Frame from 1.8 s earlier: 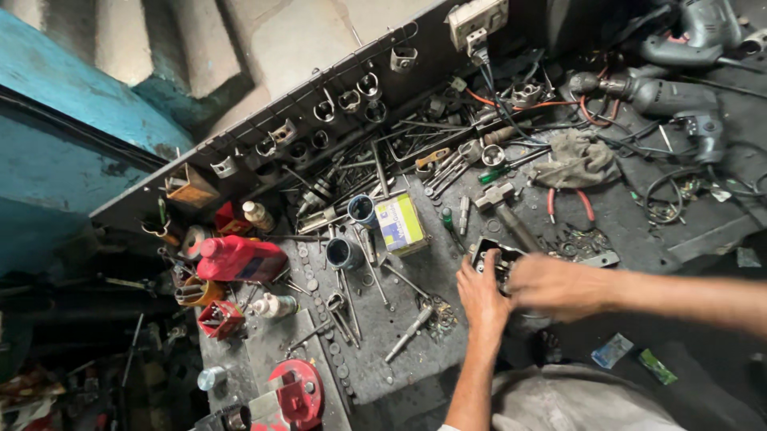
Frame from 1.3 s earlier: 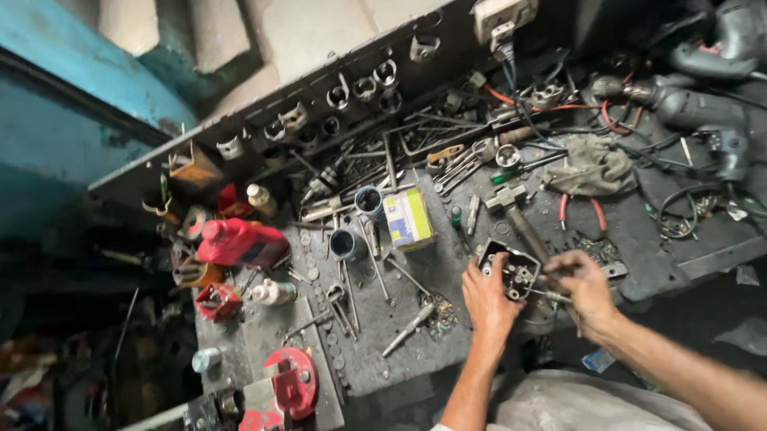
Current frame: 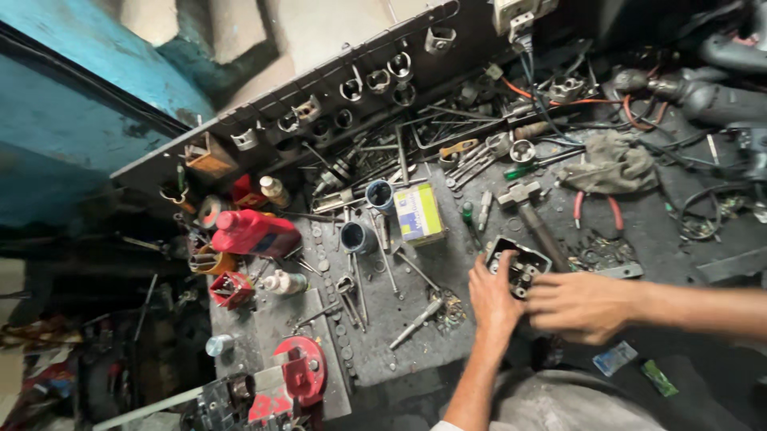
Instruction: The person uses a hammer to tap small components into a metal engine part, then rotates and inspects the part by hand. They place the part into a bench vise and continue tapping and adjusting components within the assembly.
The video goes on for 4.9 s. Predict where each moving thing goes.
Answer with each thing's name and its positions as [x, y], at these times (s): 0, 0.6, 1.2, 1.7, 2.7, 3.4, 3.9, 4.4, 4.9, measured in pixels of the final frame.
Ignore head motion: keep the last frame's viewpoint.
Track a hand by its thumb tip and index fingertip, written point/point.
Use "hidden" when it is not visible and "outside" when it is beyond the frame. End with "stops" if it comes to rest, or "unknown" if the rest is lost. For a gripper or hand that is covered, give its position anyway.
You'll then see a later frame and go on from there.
aluminium cylinder head: [518, 268] [520, 265] [517, 269] [519, 263] [516, 263] [501, 285] stops
steel T-handle reamer: hidden [562, 295] [548, 297] [640, 307] [656, 242] stops
small engine valve: hidden hidden hidden hidden hidden [613, 191] [517, 275] [513, 282] hidden
left hand: [529, 297]/[512, 249] [532, 300]/[512, 249] [534, 298]/[509, 248] [538, 296]/[511, 249] [515, 296]/[494, 271] [501, 305]/[485, 291] stops
right hand: [563, 325]/[538, 314] [554, 297]/[554, 282] [568, 337]/[575, 326] [640, 274]/[638, 287] [543, 260]/[534, 249] [588, 189]/[597, 191] [512, 279]/[518, 261] [510, 284]/[518, 272] [512, 284]/[517, 272]

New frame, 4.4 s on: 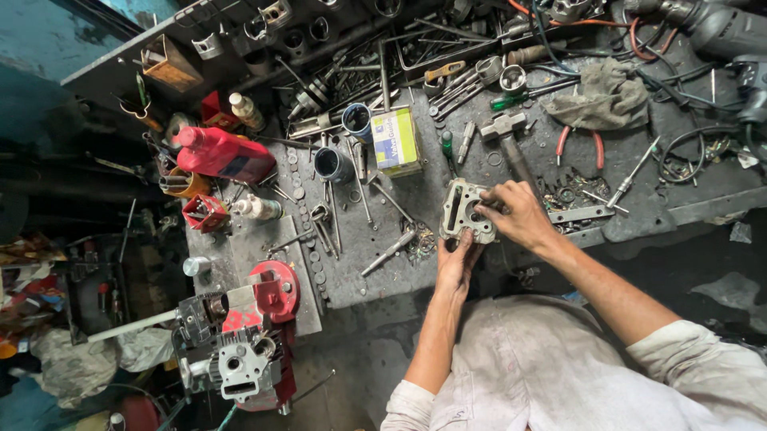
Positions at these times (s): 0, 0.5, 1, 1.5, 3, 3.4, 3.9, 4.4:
right hand: [478, 212]/[488, 200] [479, 212]/[486, 200] [475, 221]/[481, 210] [476, 227]/[479, 218] [479, 233]/[479, 221] stops

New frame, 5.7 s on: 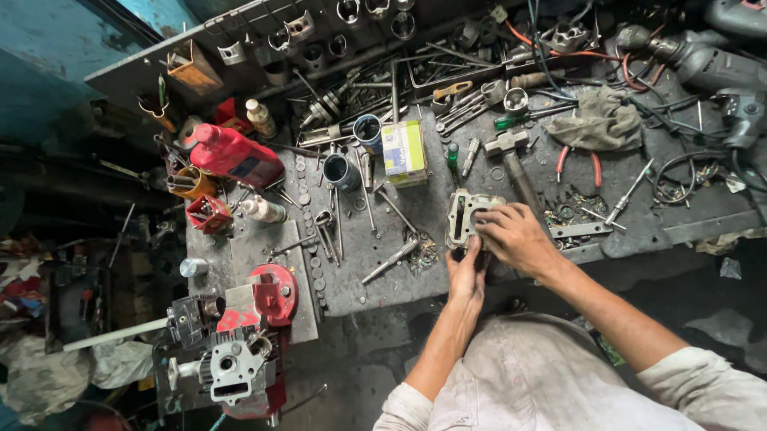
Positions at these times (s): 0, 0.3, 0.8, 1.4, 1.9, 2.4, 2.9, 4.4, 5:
small engine valve: hidden hidden hidden hidden [475, 217] [490, 200] [485, 208] hidden hidden
right hand: [485, 240]/[480, 227] [481, 241]/[478, 227] [479, 234]/[475, 218] [477, 226]/[476, 209] [481, 209]/[480, 201] [494, 185]/[500, 171] [495, 206]/[489, 197] [477, 226]/[485, 220] [480, 229]/[485, 222]

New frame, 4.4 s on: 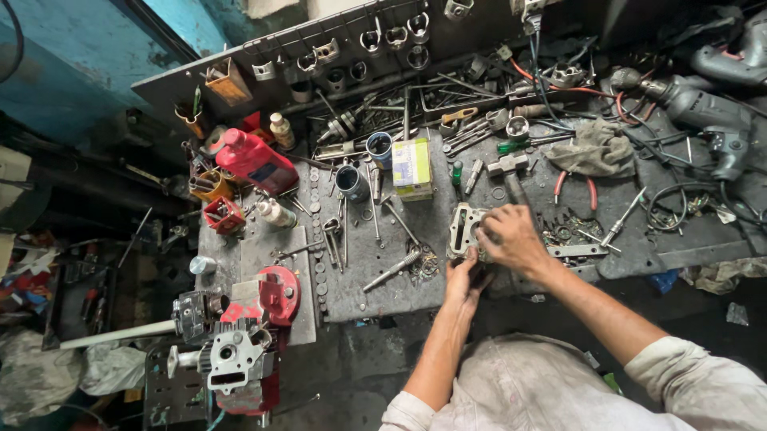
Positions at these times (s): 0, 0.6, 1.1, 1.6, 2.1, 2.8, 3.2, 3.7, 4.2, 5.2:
right hand: [477, 237]/[485, 232] [479, 240]/[485, 233] [480, 239]/[486, 233] [482, 244]/[485, 233] [483, 244]/[484, 235] [482, 242]/[486, 227] [480, 229]/[486, 222] [484, 215]/[498, 207] [477, 227]/[491, 224] [480, 242]/[477, 230]

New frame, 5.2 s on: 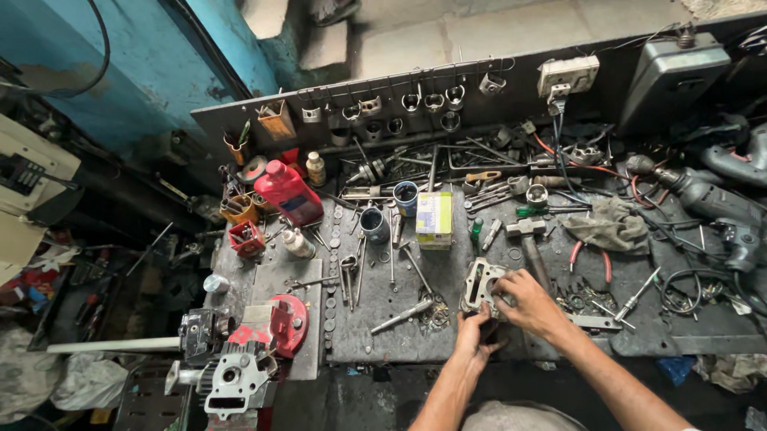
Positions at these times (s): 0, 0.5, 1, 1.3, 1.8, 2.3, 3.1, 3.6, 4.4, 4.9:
aluminium cylinder head: [485, 289] [486, 292] [491, 295] [496, 301] [502, 286] [531, 299] [506, 309] [499, 313] stops
small engine valve: hidden hidden hidden hidden hidden [570, 220] [521, 287] [505, 297] hidden hidden
left hand: [487, 309]/[475, 303] [489, 310]/[478, 306] [492, 316]/[482, 305] [494, 316]/[479, 310] [523, 315]/[512, 268] [529, 331]/[508, 280] [495, 338]/[485, 287] [478, 326]/[475, 321] stops
right hand: [497, 303]/[495, 291] [501, 305]/[500, 295] [500, 301]/[503, 291] [586, 235]/[597, 236] [566, 242]/[575, 238] [573, 229]/[575, 226] [517, 289]/[523, 284] [502, 303]/[510, 298] [499, 323]/[495, 303] [500, 324]/[495, 305]

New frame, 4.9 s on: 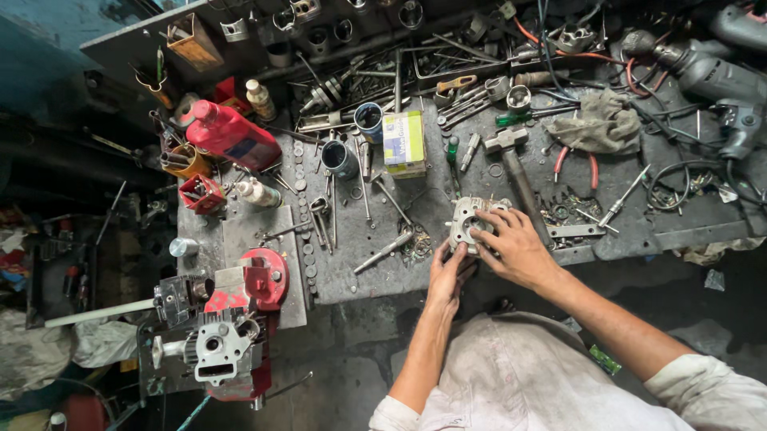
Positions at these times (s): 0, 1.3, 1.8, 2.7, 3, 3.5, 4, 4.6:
small engine valve: hidden hidden hidden hidden hidden [488, 206] [473, 221] hidden
right hand: [479, 249]/[473, 229] [474, 253]/[469, 230] [473, 251]/[468, 227] [473, 244]/[472, 231] [467, 239]/[472, 228] [491, 207]/[501, 197] [474, 226]/[480, 219] [468, 239]/[474, 231]

